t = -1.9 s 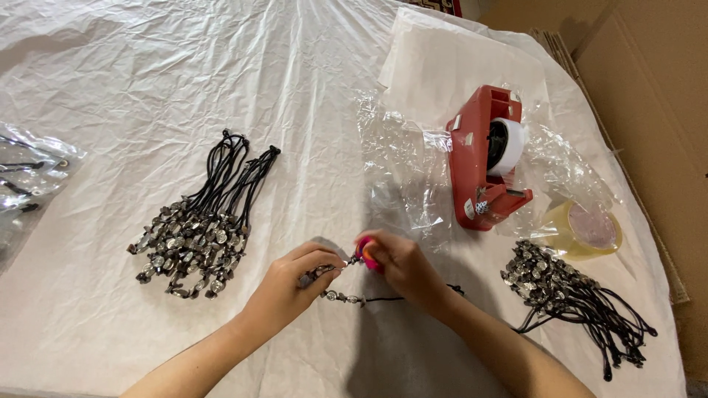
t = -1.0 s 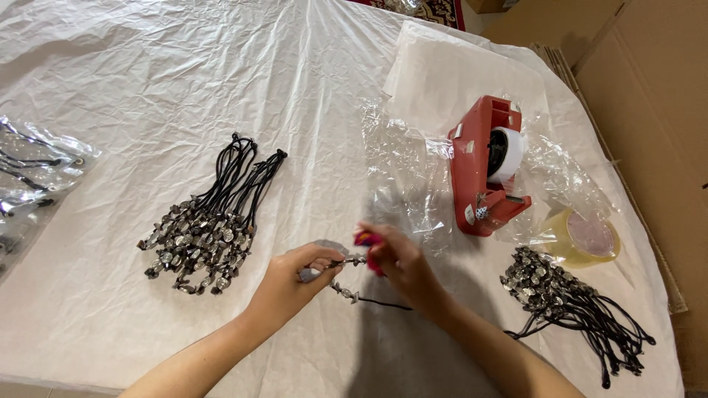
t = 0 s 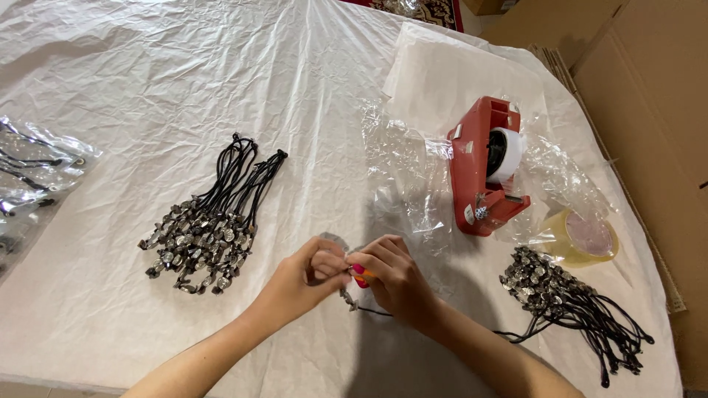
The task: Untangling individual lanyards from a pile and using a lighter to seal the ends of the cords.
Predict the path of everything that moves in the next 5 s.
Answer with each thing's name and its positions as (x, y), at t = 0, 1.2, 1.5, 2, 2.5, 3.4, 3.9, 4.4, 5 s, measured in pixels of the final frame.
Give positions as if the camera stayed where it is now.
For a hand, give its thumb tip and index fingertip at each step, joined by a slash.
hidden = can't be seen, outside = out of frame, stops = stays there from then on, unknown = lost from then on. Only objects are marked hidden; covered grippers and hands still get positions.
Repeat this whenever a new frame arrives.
black cord lanyard with silver beads: (350, 300) (363, 292) (369, 284) (368, 308) (360, 305) (365, 267) (344, 270) (327, 262) (336, 296)
small pink and orange cloth: (361, 274) (378, 253) (389, 239) (374, 264) (358, 279) (424, 223) (363, 278) (375, 270) (409, 278)
left hand: (349, 280)/(342, 258) (345, 270)/(345, 263) (344, 265)/(344, 270) (350, 274)/(351, 278) (350, 274)/(351, 279) (318, 248)/(317, 233) (335, 273)/(336, 265) (295, 243)/(274, 218) (288, 277)/(284, 257)
right hand: (362, 262)/(352, 263) (379, 245)/(378, 264) (401, 235)/(383, 215) (372, 253)/(362, 262) (353, 272)/(354, 275) (438, 211)/(420, 199) (357, 273)/(353, 263) (365, 266)/(361, 251) (408, 271)/(393, 265)

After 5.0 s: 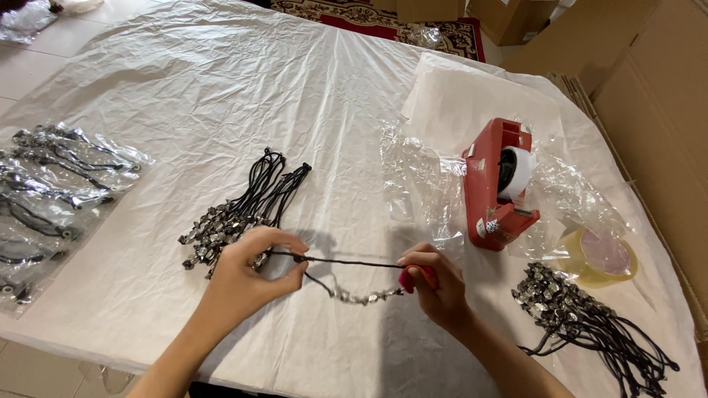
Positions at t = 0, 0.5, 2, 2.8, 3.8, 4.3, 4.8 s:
black cord lanyard with silver beads: (348, 290) (364, 276) (380, 233) (335, 207) (128, 223) (104, 218) (124, 225)
small pink and orange cloth: (416, 277) (454, 249) (399, 296) (419, 274) (401, 282) stops
left hand: (306, 269)/(304, 250) (303, 267)/(306, 243) (354, 190)/(369, 175) (276, 176)/(272, 150) (114, 169)/(82, 155) (86, 173)/(62, 168) (100, 184)/(80, 175)
right hand: (415, 270)/(402, 265) (460, 236)/(450, 239) (372, 293)/(367, 285) (411, 255)/(399, 239) (384, 264)/(372, 259) stops

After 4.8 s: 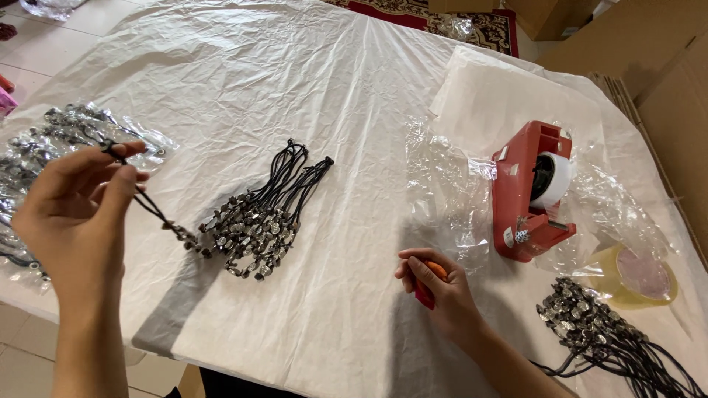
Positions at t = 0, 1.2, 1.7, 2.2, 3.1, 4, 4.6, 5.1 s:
black cord lanyard with silver beads: (155, 210) (261, 179) hidden hidden hidden hidden hidden hidden
small pink and orange cloth: (428, 282) (427, 280) (421, 286) (431, 337) (447, 359) hidden hidden hidden
left hand: (134, 167)/(115, 158) (270, 148)/(274, 134) (288, 206)/(279, 173) (256, 216)/(261, 186) (245, 291)/(233, 237) (248, 298)/(237, 244) stops
right hand: (412, 263)/(400, 258) (411, 261)/(401, 257) (403, 269)/(391, 265) (410, 353)/(407, 302) (444, 379)/(437, 352) outside (447, 386)/(469, 380) outside/(390, 385)

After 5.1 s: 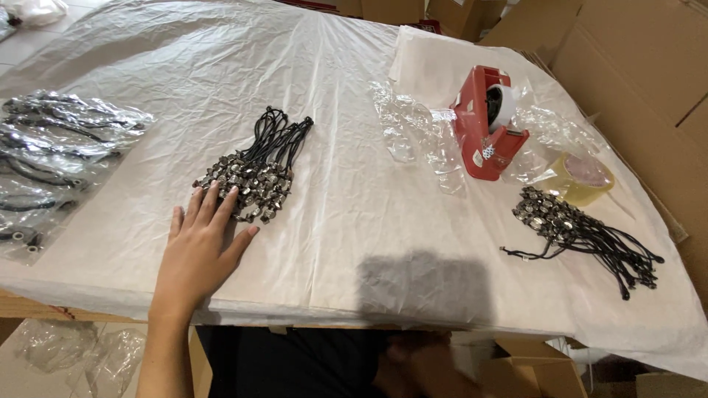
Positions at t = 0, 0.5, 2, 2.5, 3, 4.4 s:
left hand: (254, 231)/(235, 189) (255, 230)/(236, 186) (250, 222)/(231, 181) (249, 216)/(234, 183) (242, 148)/(245, 138) (313, 166)/(317, 158)
right hand: (395, 350)/(397, 338) outside unknown

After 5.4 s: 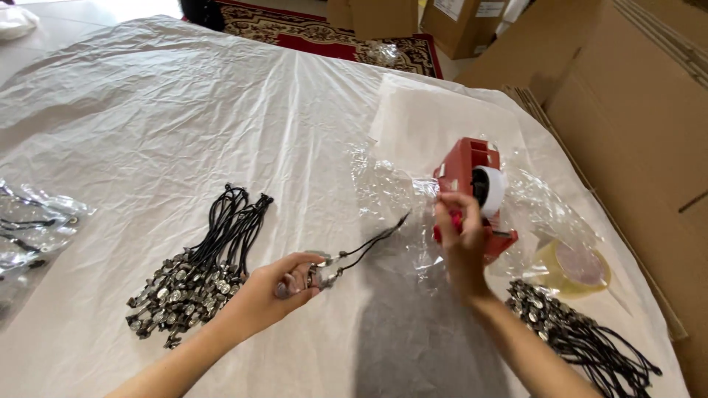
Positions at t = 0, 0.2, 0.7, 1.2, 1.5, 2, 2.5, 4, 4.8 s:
black cord lanyard with silver beads: (345, 261) (343, 263) (339, 286) (339, 288) (355, 294) (347, 301) (346, 321) (341, 330) (342, 332)
small pink and orange cloth: (450, 224) (385, 277) (383, 293) (389, 264) (376, 264) (373, 278) (366, 288) (363, 302) (372, 288)
left hand: (314, 293)/(327, 263) (316, 297)/(331, 275) (310, 291)/(329, 268) (320, 295)/(320, 269) (325, 291)/(348, 273) (334, 301)/(340, 285) (346, 322)/(348, 311) (345, 313)/(351, 299) (343, 308)/(347, 299)
right hand: (433, 210)/(436, 201) (372, 269)/(363, 254) (360, 289)/(360, 281) (391, 275)/(391, 259) (380, 271)/(376, 254) (380, 278)/(372, 258) (378, 281)/(360, 271) (360, 313)/(352, 282) (377, 283)/(359, 279)

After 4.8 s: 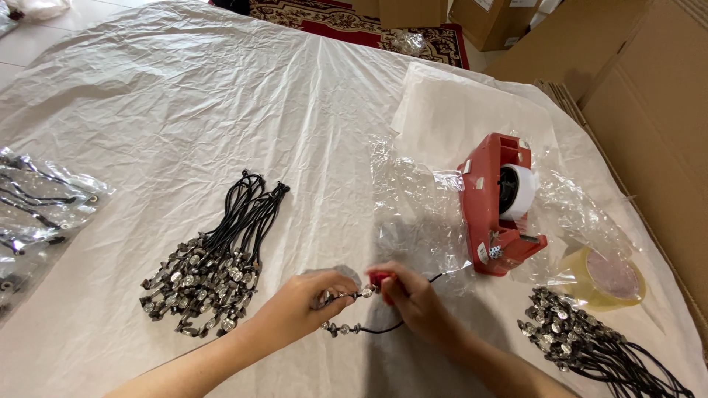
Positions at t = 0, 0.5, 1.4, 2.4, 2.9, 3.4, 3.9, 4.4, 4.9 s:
black cord lanyard with silver beads: (348, 326) (349, 333) (354, 334) (354, 328) (359, 313) (357, 318) (348, 314) (347, 300) (359, 311)
small pink and orange cloth: (382, 283) (367, 308) (370, 305) (369, 311) (389, 284) (374, 297) (363, 312) (366, 305) (376, 291)
left hand: (351, 301)/(355, 292) (353, 308)/(350, 301) (356, 312)/(354, 296) (353, 311)/(355, 292) (357, 312)/(357, 297) (357, 313)/(353, 303) (354, 314)/(346, 308) (352, 306)/(351, 293) (351, 305)/(353, 298)
right hand: (387, 278)/(369, 273) (364, 311)/(356, 289) (360, 308)/(359, 291) (362, 309)/(362, 301) (395, 278)/(374, 266) (376, 293)/(365, 282) (361, 312)/(355, 292) (363, 308)/(360, 294) (380, 286)/(372, 295)

